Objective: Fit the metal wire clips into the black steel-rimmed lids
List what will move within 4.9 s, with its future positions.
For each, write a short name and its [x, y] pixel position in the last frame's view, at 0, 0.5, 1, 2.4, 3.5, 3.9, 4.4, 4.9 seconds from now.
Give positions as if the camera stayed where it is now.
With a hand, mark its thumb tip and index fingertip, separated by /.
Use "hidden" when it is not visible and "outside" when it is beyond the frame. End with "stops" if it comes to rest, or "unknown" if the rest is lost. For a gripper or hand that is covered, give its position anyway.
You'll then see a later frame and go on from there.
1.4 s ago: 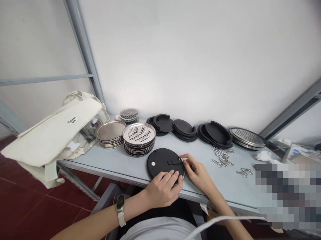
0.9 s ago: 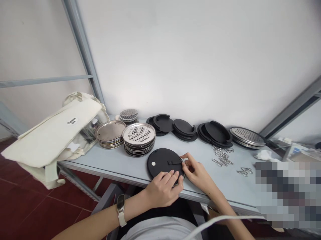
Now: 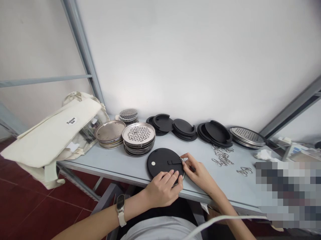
right hand: [183, 163]/[181, 160] [183, 163]/[181, 160] [183, 163]/[181, 161] [184, 160]/[184, 163] [184, 160]/[182, 163] [183, 160]/[186, 168] stops

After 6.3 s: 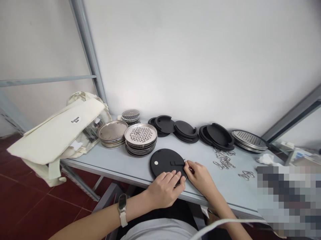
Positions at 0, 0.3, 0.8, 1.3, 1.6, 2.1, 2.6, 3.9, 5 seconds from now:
left hand: [178, 188]/[184, 179] [178, 186]/[182, 176] [179, 191]/[183, 181] [179, 194]/[184, 184] [179, 194]/[184, 184] [179, 194]/[184, 184] [185, 186]/[186, 180] [186, 167]/[187, 163] [186, 166]/[187, 165]

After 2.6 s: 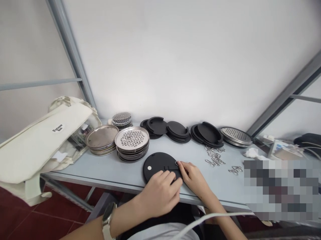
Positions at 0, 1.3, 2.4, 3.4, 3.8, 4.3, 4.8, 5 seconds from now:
left hand: [178, 189]/[179, 183] [179, 168]/[180, 164] [179, 168]/[180, 166] [177, 168]/[183, 164] [176, 169]/[182, 165] [177, 168]/[182, 164] stops

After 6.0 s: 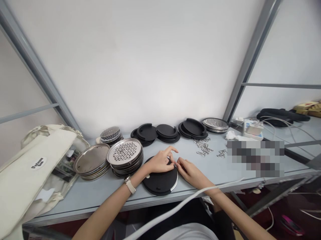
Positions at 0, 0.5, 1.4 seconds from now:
left hand: [173, 166]/[179, 155] [172, 165]/[170, 164] [174, 170]/[173, 168]

